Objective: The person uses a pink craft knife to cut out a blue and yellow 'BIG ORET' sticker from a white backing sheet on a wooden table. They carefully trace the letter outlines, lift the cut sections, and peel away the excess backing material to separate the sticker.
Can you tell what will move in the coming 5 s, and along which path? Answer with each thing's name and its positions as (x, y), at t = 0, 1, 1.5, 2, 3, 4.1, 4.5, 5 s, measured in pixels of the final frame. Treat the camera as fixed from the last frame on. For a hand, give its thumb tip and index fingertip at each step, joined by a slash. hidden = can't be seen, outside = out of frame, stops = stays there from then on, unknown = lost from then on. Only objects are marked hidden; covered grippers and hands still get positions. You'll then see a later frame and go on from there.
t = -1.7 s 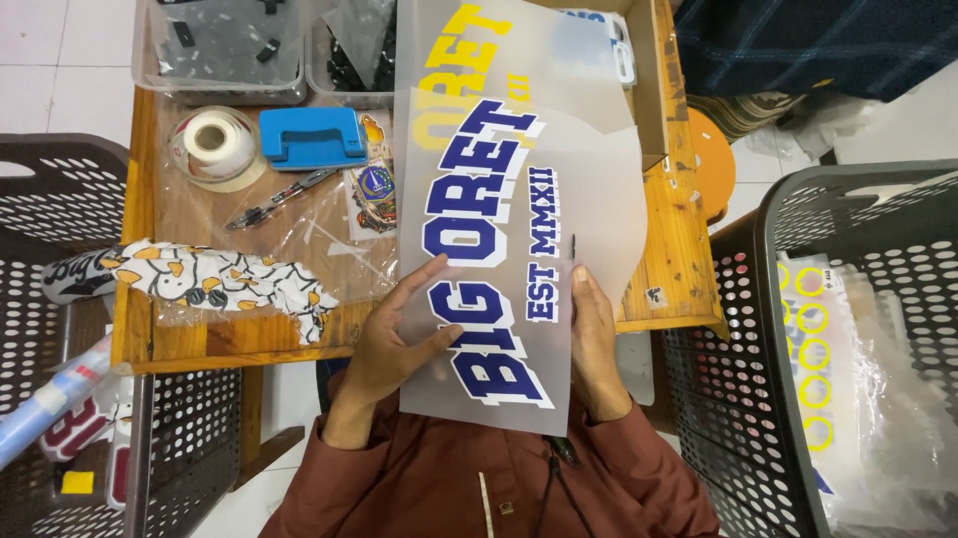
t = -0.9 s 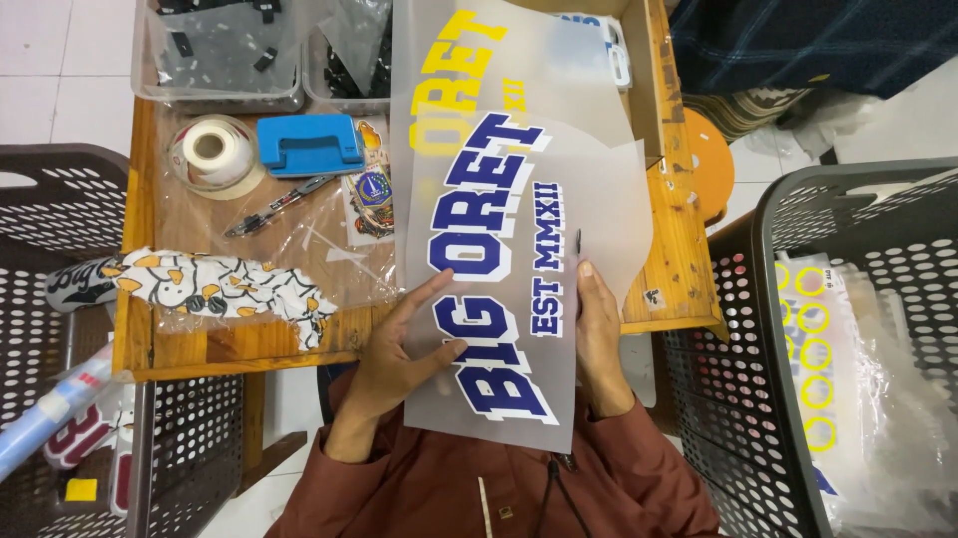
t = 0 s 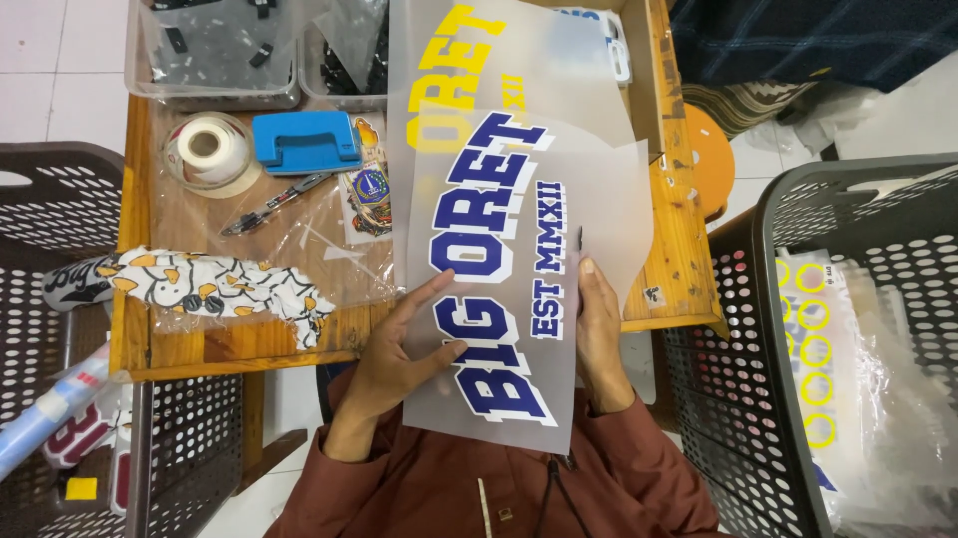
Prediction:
translucent sheet with blue BIG ORET print: (495, 279) (493, 285) (493, 288) (496, 293) (498, 296) (502, 305) (499, 307) (486, 304)
left hand: (460, 348)/(447, 272) (457, 353)/(444, 276) (456, 355)/(443, 277) (458, 360)/(446, 283) (463, 368)/(453, 293) (467, 379)/(456, 303) (462, 379)/(452, 310) (413, 342)/(432, 312)
right hand: (592, 267)/(557, 276) (588, 265)/(554, 278) (590, 261)/(555, 272) (594, 256)/(555, 265) (593, 257)/(559, 266) (602, 253)/(565, 259) (591, 253)/(561, 262) (584, 256)/(558, 270)

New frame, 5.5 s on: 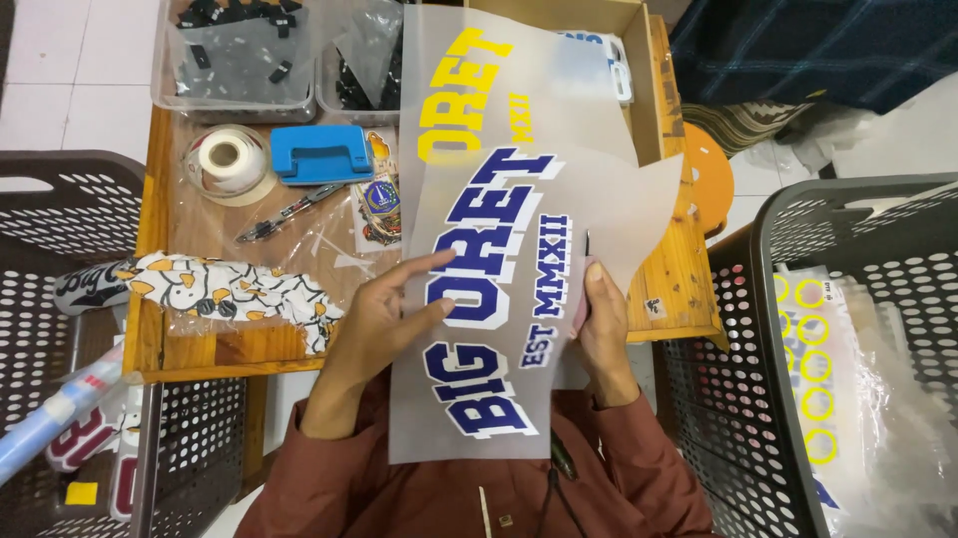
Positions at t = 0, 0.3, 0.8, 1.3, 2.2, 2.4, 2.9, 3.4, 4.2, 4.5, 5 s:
left hand: (455, 312)/(453, 254) (461, 306)/(466, 256) (457, 308)/(456, 253) (448, 307)/(442, 250) (457, 324)/(458, 261) (462, 326)/(460, 260) (467, 330)/(469, 268) (460, 307)/(464, 265) (459, 307)/(452, 257) (455, 308)/(450, 261) (447, 315)/(449, 266)
right hand: (596, 266)/(571, 284) (593, 258)/(565, 285) (594, 264)/(571, 286) (589, 263)/(567, 304) (607, 260)/(571, 276) (603, 260)/(569, 271) (597, 269)/(570, 278) (591, 265)/(569, 278) (581, 266)/(561, 277) stops

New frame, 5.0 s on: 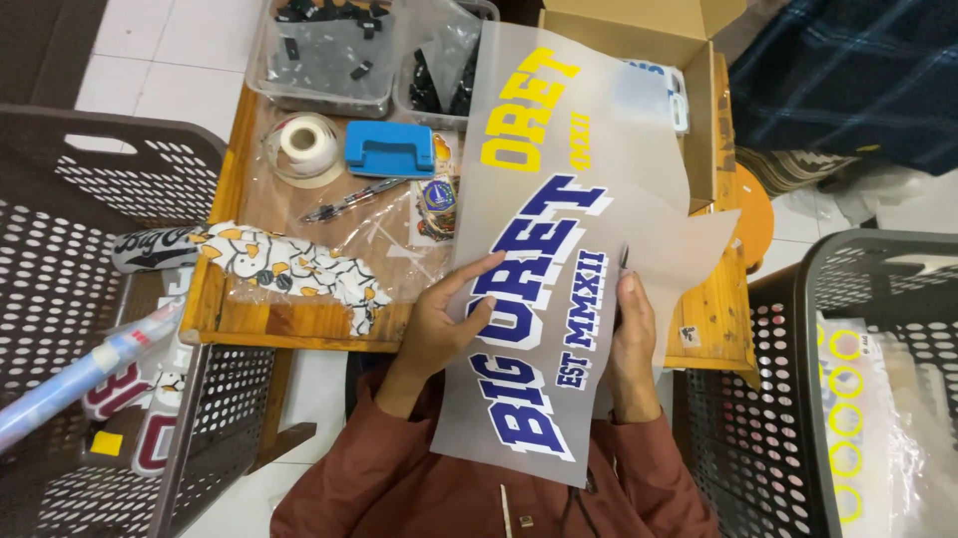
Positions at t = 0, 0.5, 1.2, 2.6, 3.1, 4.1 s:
translucent sheet with blue BIG ORET print: (528, 317) (533, 313) (543, 290) stops
left hand: (497, 312)/(506, 265) (504, 319)/(500, 264) (515, 326)/(513, 270) (519, 329)/(516, 270) (517, 329)/(513, 268) (521, 339)/(516, 274)
right hand: (629, 279)/(604, 291) (632, 286)/(609, 293) (638, 284)/(614, 279) (645, 292)/(611, 290) stops

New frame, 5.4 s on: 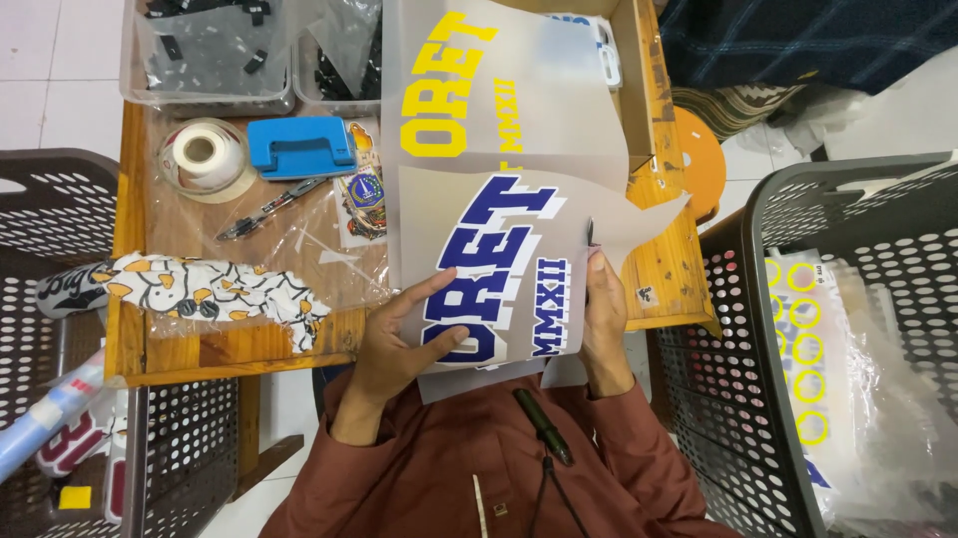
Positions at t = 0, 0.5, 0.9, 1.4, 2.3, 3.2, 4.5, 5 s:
translucent sheet with blue BIG ORET print: (494, 287) (493, 289) (496, 294) (496, 294) (488, 275) (489, 277) (352, 115) (331, 99)
pink cutting tool: (591, 253) (591, 252) (593, 251) (592, 247) (580, 212) (581, 203) (594, 218) (596, 217)
left hand: (465, 337)/(452, 272) (466, 340)/(452, 275) (467, 346)/(455, 284) (467, 346)/(455, 284) (471, 324)/(456, 262) (469, 329)/(454, 266) (315, 112)/(266, 31) (307, 81)/(258, 0)
right hand: (606, 259)/(566, 261) (604, 259)/(563, 261) (605, 257)/(565, 260) (607, 253)/(565, 261) (590, 219)/(555, 233) (594, 207)/(553, 217) (613, 201)/(582, 210) (615, 201)/(583, 212)

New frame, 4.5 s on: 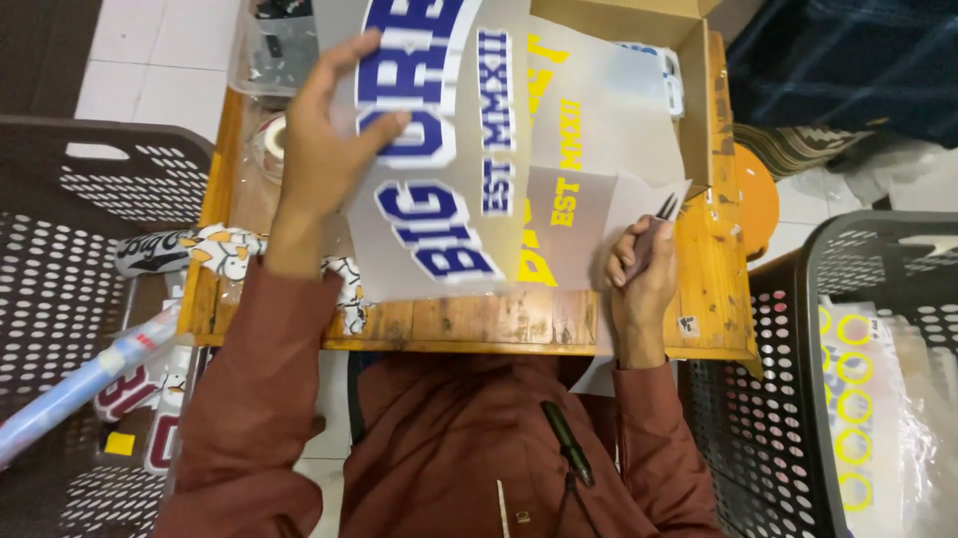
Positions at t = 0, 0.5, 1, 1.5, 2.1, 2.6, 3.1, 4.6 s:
translucent sheet with blue BIG ORET print: (437, 120) (422, 103) (414, 95) (449, 87) (470, 102) stops
pink cutting tool: (647, 241) (649, 241) (713, 258) (701, 248) (707, 248) (718, 253) (704, 226) (705, 247)
blank translucent offcut strip: (636, 262) (631, 258) (638, 262) (637, 264) (644, 263) (643, 266) (627, 252) (594, 225)
left hand: (403, 114)/(373, 39) (398, 85)/(370, 11) (390, 74)/(324, 1) (421, 60)/outside (502, 107)/(464, 10) (642, 202)/(636, 193) (622, 168)/(627, 159) (501, 271)/(474, 219)
right hand: (669, 227)/(635, 232) (671, 226)/(636, 234) (696, 236)/(697, 251) (667, 227)/(683, 222) (669, 232)/(689, 243) (690, 231)/(696, 230) (656, 224)/(682, 211) (672, 238)/(683, 245)

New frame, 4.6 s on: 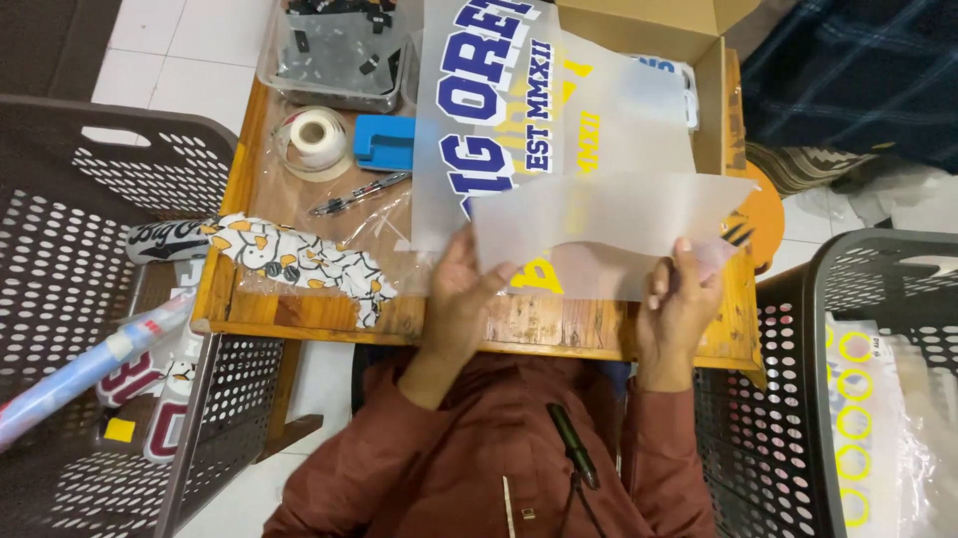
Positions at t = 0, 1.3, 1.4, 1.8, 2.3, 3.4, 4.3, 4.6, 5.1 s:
pink cutting tool: (713, 254) (638, 274) (639, 274) (642, 273) (587, 304) (582, 302) (586, 301) stops
blank translucent offcut strip: (606, 227) (532, 218) (529, 216) (518, 229) (490, 210) (493, 230) (491, 237) stops
left hand: (515, 268)/(490, 217) (613, 258)/(593, 211) (611, 253)/(588, 204) (595, 252)/(586, 265) (560, 232)/(551, 195) (572, 249)/(566, 230) (572, 255)/(565, 249) (575, 253)/(568, 246) (572, 257)/(563, 230)
right hand: (680, 244)/(691, 251) (603, 263)/(612, 261) (604, 269)/(610, 267) (609, 268)/(618, 263) (605, 292)/(567, 287) (597, 293)/(565, 292) (597, 294)/(572, 297) stops

